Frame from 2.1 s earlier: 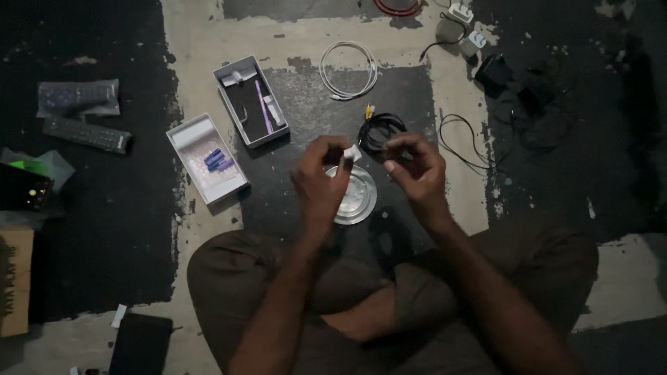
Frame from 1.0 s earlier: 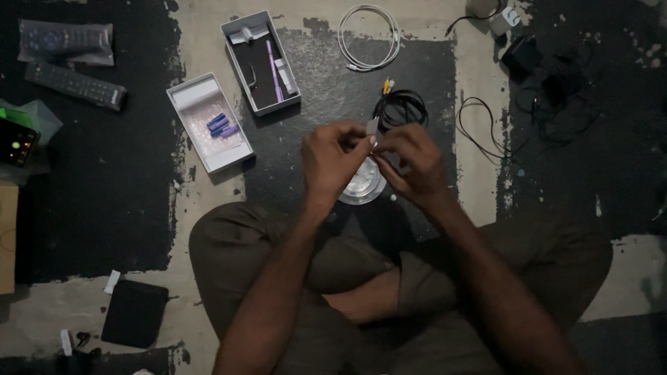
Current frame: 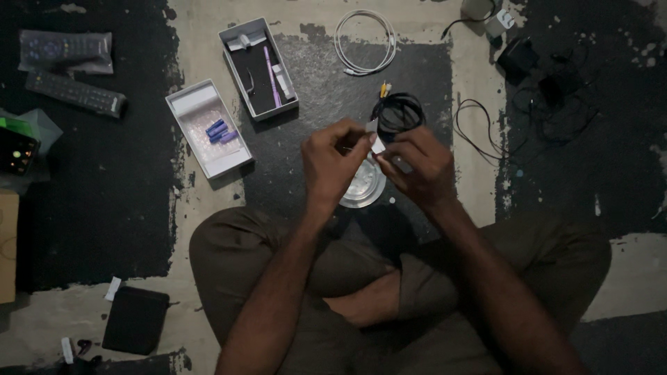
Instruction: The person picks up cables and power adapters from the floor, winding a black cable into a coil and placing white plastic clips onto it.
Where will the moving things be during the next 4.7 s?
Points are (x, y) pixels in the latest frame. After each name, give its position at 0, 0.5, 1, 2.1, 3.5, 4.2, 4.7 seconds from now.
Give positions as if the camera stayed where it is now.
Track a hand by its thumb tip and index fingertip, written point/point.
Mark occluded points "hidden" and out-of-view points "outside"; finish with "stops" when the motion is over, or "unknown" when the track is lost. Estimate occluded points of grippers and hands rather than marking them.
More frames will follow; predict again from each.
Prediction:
white adhesive label strip: (374, 136) (372, 135) (366, 132) (395, 138) (387, 108) (391, 101) (390, 102)
coiled black cable with yellow plug: (398, 114) (398, 114) (398, 114) (398, 114) (377, 106) (382, 116) (383, 122)
left hand: (370, 137)/(368, 131) (368, 133)/(366, 128) (361, 131)/(357, 125) (390, 138)/(390, 136) (379, 115)/(376, 110) (388, 111)/(385, 107) (388, 112)/(386, 110)
right hand: (378, 157)/(390, 153) (380, 157)/(396, 144) (369, 170)/(386, 162) (400, 140)/(397, 143) (394, 116)/(404, 111) (394, 110)/(404, 105) (397, 108)/(405, 103)

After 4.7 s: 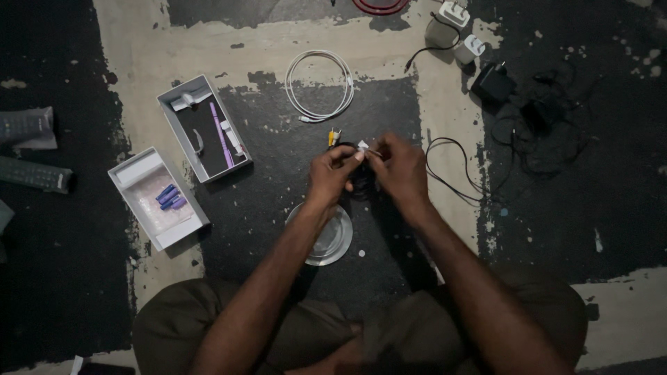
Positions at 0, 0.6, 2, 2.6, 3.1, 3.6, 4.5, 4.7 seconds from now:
white adhesive label strip: (363, 147) (366, 153) (370, 153) (377, 149) (377, 151) (376, 147) (375, 145) (378, 132)
left hand: (361, 158)/(361, 153) (360, 160)/(363, 161) (363, 163)/(362, 162) (360, 166)/(360, 159) (357, 162)/(359, 158) (363, 162)/(362, 161) (323, 210)/(325, 200) (295, 223)/(306, 210)
right hand: (369, 154)/(377, 148) (375, 150)/(381, 142) (376, 146)/(378, 132) (371, 156)/(377, 135) (372, 155)/(382, 138) (372, 150)/(376, 133) (385, 129)/(382, 125) (356, 181)/(346, 172)

